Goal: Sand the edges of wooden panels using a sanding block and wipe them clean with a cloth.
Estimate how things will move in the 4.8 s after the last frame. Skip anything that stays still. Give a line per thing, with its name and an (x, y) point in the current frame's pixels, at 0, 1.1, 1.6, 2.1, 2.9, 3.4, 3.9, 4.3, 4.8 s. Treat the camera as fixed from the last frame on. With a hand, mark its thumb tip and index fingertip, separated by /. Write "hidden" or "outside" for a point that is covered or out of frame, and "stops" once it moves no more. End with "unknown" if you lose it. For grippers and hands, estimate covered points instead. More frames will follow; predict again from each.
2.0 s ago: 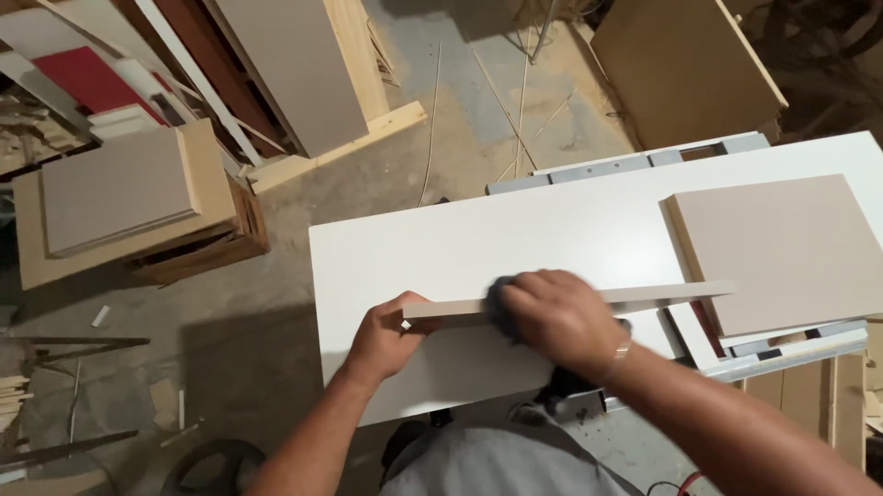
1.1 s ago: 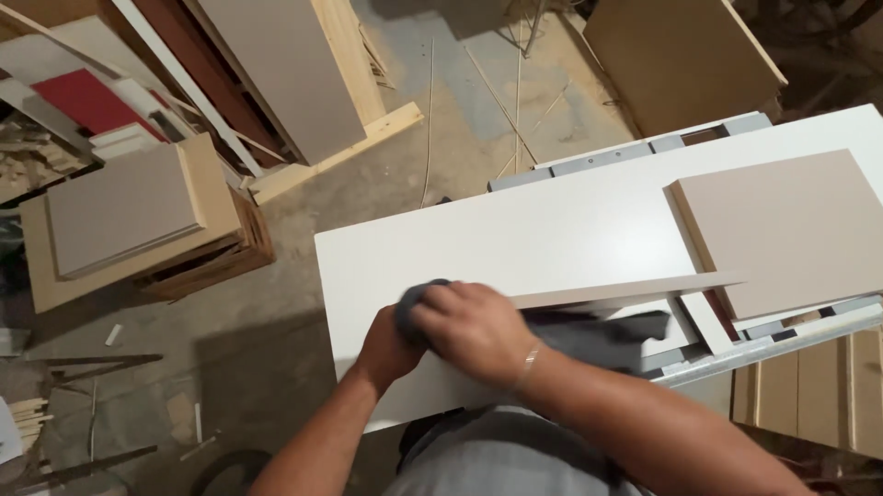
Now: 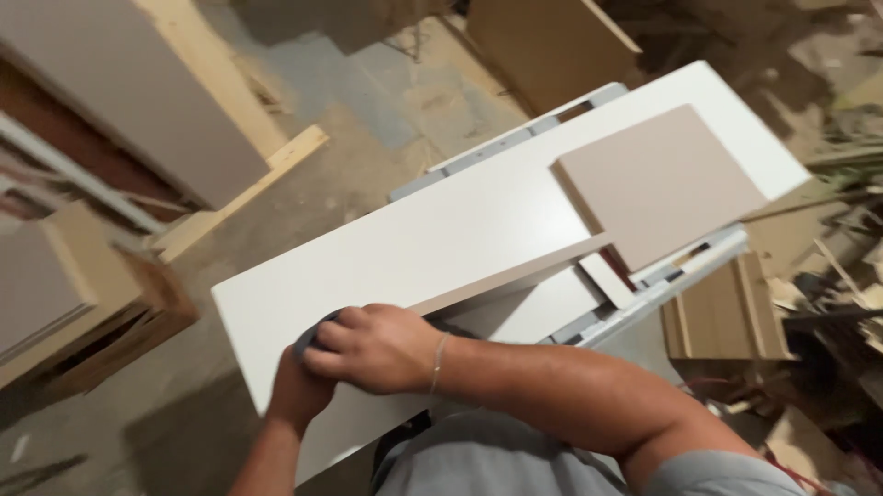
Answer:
beige wooden panel: (462, 296) (486, 278) (478, 281) (455, 288) (495, 300) (491, 315) (443, 296) (426, 263) (421, 282)
dark gray cloth: (320, 335) (388, 328) (414, 332) (582, 265) (545, 304) (548, 297) stops
left hand: (342, 359)/(343, 354) (351, 337)/(354, 338) (356, 341)/(352, 333) (360, 348)/(351, 336) (360, 380)/(354, 361) (337, 395)/(360, 367) (295, 414)/(306, 379) (269, 385)/(265, 360) (258, 395)/(228, 366)
right hand: (324, 360)/(310, 356) (385, 260)/(371, 263) (392, 315)/(404, 292) (633, 200)/(609, 205) (556, 290)/(555, 280) (579, 254)/(581, 273) (581, 260)/(569, 232) (599, 246)/(595, 213) (584, 263)/(570, 213)

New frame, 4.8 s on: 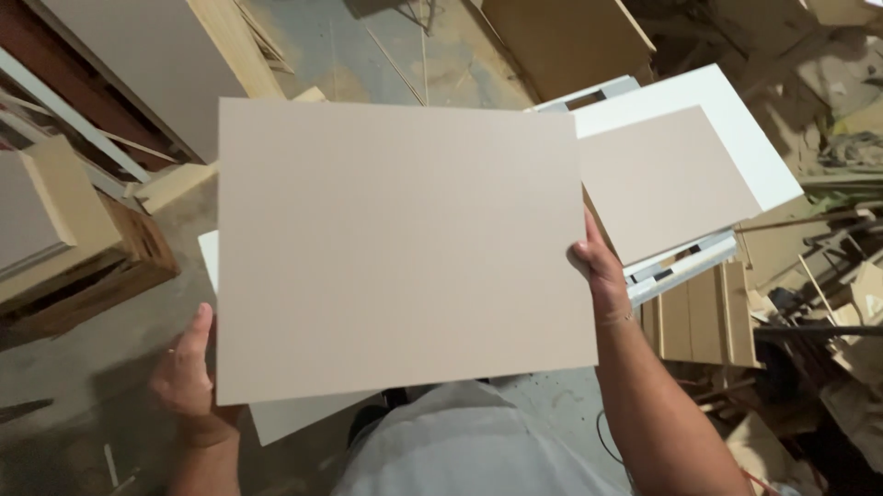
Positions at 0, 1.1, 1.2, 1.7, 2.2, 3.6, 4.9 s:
beige wooden panel: (411, 248) (301, 379) (290, 397) (144, 402) (37, 300) (315, 320) (365, 284)
left hand: (234, 346)/(205, 314) outside outside outside outside outside (227, 291)/(240, 307)
right hand: (576, 245)/(566, 195) (419, 337)/(410, 301) (394, 364)/(377, 325) (134, 447)/(143, 369) (44, 337)/(81, 260) outside (508, 301)/(529, 281)

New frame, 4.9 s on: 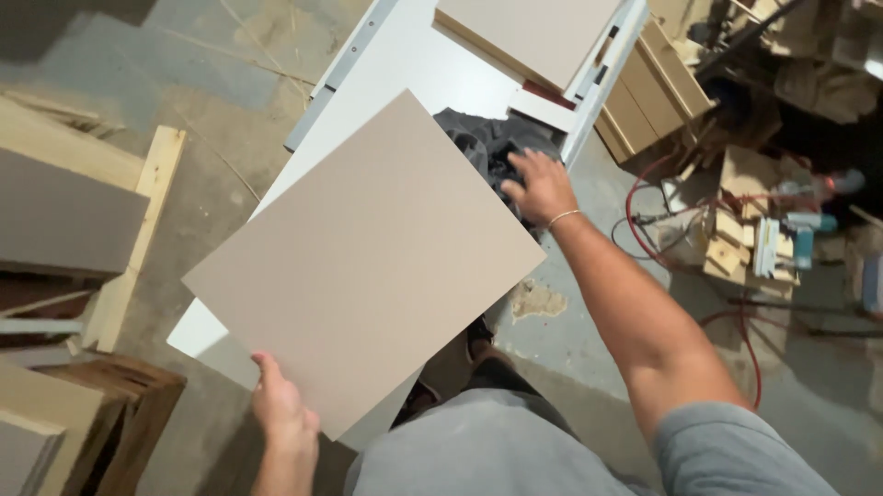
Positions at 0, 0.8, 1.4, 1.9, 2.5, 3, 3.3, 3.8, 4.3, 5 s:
beige wooden panel: (366, 262) (386, 251) (394, 229) stops
sanding block: (541, 112) (541, 112) (541, 112) (541, 112) (541, 112) (534, 102) (534, 104) (546, 119) (540, 226) (462, 297)
left hand: (254, 353)/(276, 358) (330, 315)/(348, 331) (384, 253)/(356, 232) (434, 188)/(402, 150) (435, 186)/(401, 150) (434, 186)/(400, 154) (434, 187)/(398, 155) (433, 185)/(398, 154) (434, 224)/(414, 209) (462, 296)/(456, 278)
right hand: (504, 184)/(509, 154) (535, 129)/(543, 91) (521, 243)/(513, 214) (512, 231)/(507, 209) (513, 237)/(505, 210) (534, 125)/(549, 77) (535, 125)/(548, 82) (537, 122)/(555, 87) (542, 222)/(541, 205) (473, 307)/(460, 279)

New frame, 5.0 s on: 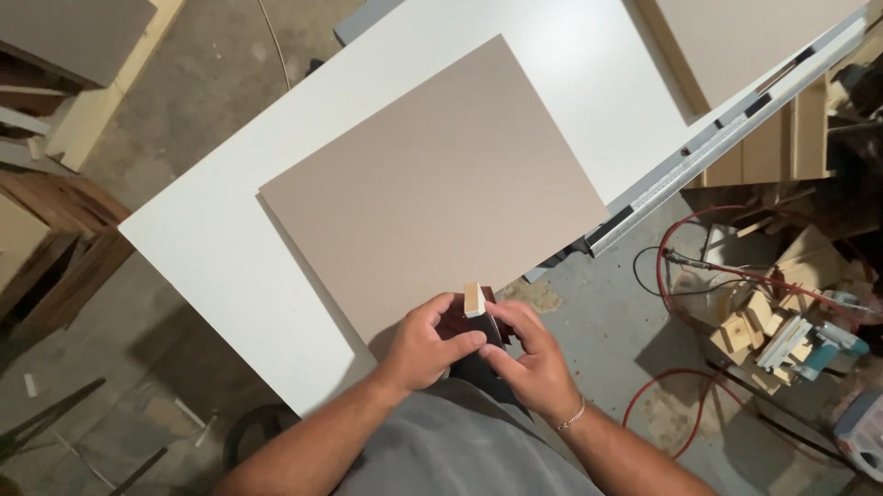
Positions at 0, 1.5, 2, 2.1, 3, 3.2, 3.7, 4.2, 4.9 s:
sanding block: (479, 331) (548, 267) (589, 251) (588, 252) (583, 239) (557, 254) (589, 228) (617, 218) (514, 269)
left hand: (480, 334)/(480, 302) (504, 216)/(493, 153) (500, 213)/(492, 152) stops
right hand: (485, 346)/(484, 306) (544, 277)/(560, 246) (583, 257)/(609, 228) (580, 259)/(606, 230) (574, 258)/(586, 232) (551, 267)/(561, 249) (584, 244)/(592, 222) (604, 235)/(627, 215) (515, 280)/(521, 264)

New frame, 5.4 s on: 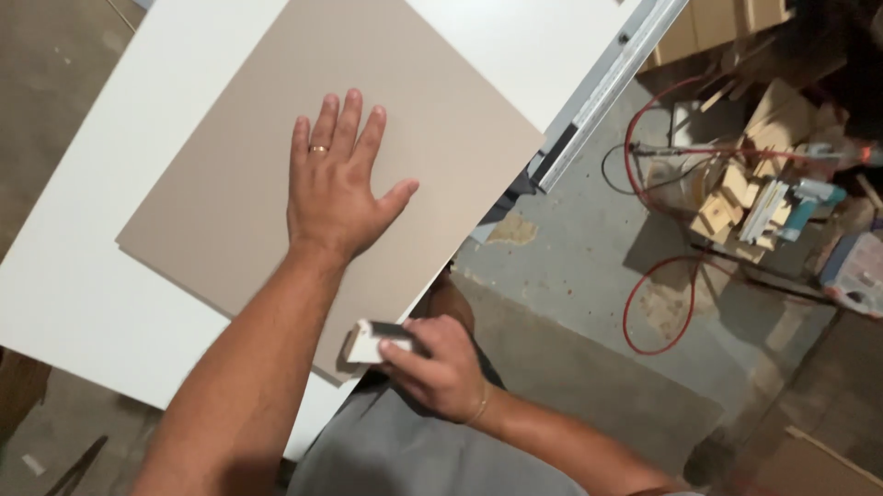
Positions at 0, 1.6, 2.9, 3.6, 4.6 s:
sanding block: (382, 343) (360, 363) (557, 50) (583, 54) (583, 54)
left hand: (412, 183)/(379, 107) (411, 183)/(377, 110) (407, 185)/(376, 111) (408, 184)/(376, 111) (413, 219)/(394, 165)
right hand: (384, 367)/(385, 345) (373, 384)/(365, 370) (562, 65)/(572, 44) (482, 231)/(497, 185) (417, 319)/(435, 266)

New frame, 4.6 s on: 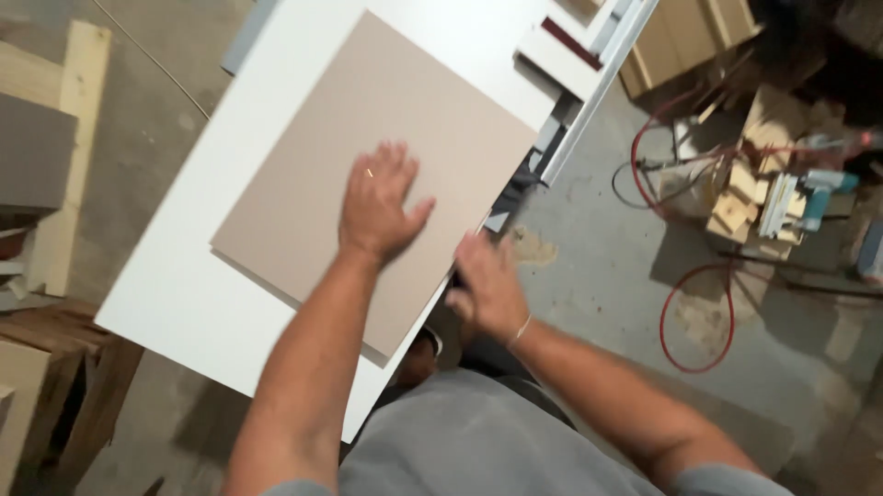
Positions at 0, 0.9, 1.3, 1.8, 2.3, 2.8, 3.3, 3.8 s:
beige wooden panel: (373, 186) (377, 199) (378, 205) (240, 265) (76, 366) outside outside outside
left hand: (434, 204)/(416, 160) (335, 302)/(342, 316) (340, 306)/(339, 323) (123, 415)/(146, 389) outside outside outside outside
right hand: (445, 296)/(456, 245) (496, 110)/(507, 110) (473, 92)/(492, 114) (413, 183)/(417, 198) (214, 288)/(233, 295) outside/(12, 293) outside outside

